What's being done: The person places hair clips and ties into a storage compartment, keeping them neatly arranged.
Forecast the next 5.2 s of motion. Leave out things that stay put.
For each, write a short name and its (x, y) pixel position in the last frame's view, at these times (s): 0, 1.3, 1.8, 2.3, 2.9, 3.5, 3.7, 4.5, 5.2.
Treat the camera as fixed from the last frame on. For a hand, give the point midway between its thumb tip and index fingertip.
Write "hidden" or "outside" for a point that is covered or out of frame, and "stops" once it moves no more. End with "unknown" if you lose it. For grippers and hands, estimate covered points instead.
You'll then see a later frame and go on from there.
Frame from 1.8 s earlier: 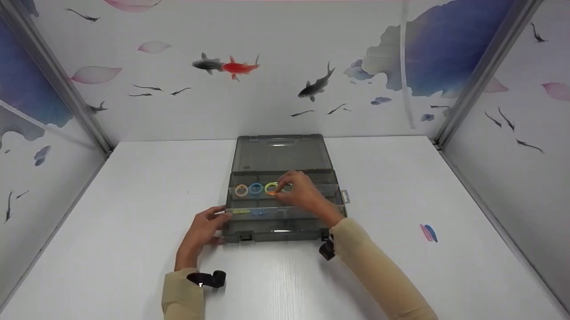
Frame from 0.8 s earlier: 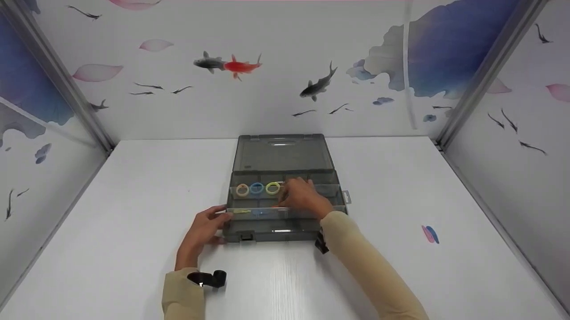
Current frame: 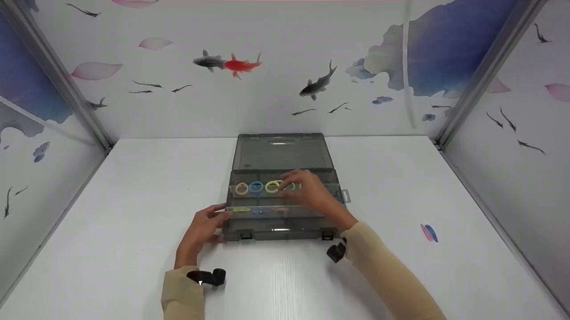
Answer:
blue hair clip: (432, 232) (432, 232) (432, 232) (432, 232) (434, 230) (432, 226) (430, 224) (400, 199) (353, 188)
right hand: (284, 194) (384, 204) (421, 212) (434, 230) (437, 231) (437, 230) (435, 228) (405, 204) (359, 192)

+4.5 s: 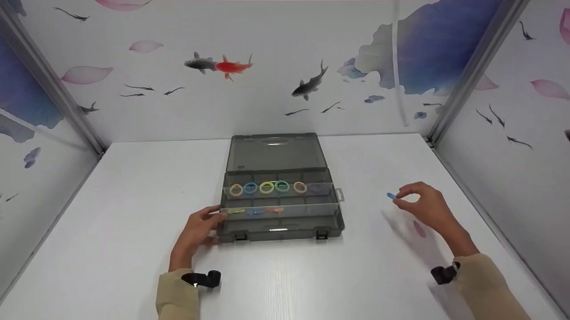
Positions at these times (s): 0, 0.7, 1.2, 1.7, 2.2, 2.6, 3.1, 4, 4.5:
blue hair clip: (393, 196) (345, 186) (315, 186) (294, 194) (288, 199) (287, 203) (288, 205) (292, 210) (292, 210)
right hand: (398, 201) (352, 190) (323, 187) (302, 195) (295, 203) (296, 204) (295, 206) (297, 192) (325, 192)

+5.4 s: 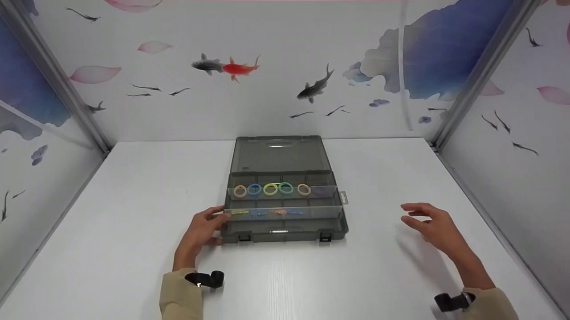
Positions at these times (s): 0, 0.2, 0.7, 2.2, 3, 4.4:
pink hair clip: (424, 234) (424, 234) (424, 234) (420, 229) (393, 206) (316, 194)
right hand: (404, 212) (415, 216) (427, 228) (427, 231) (398, 209) (322, 197)

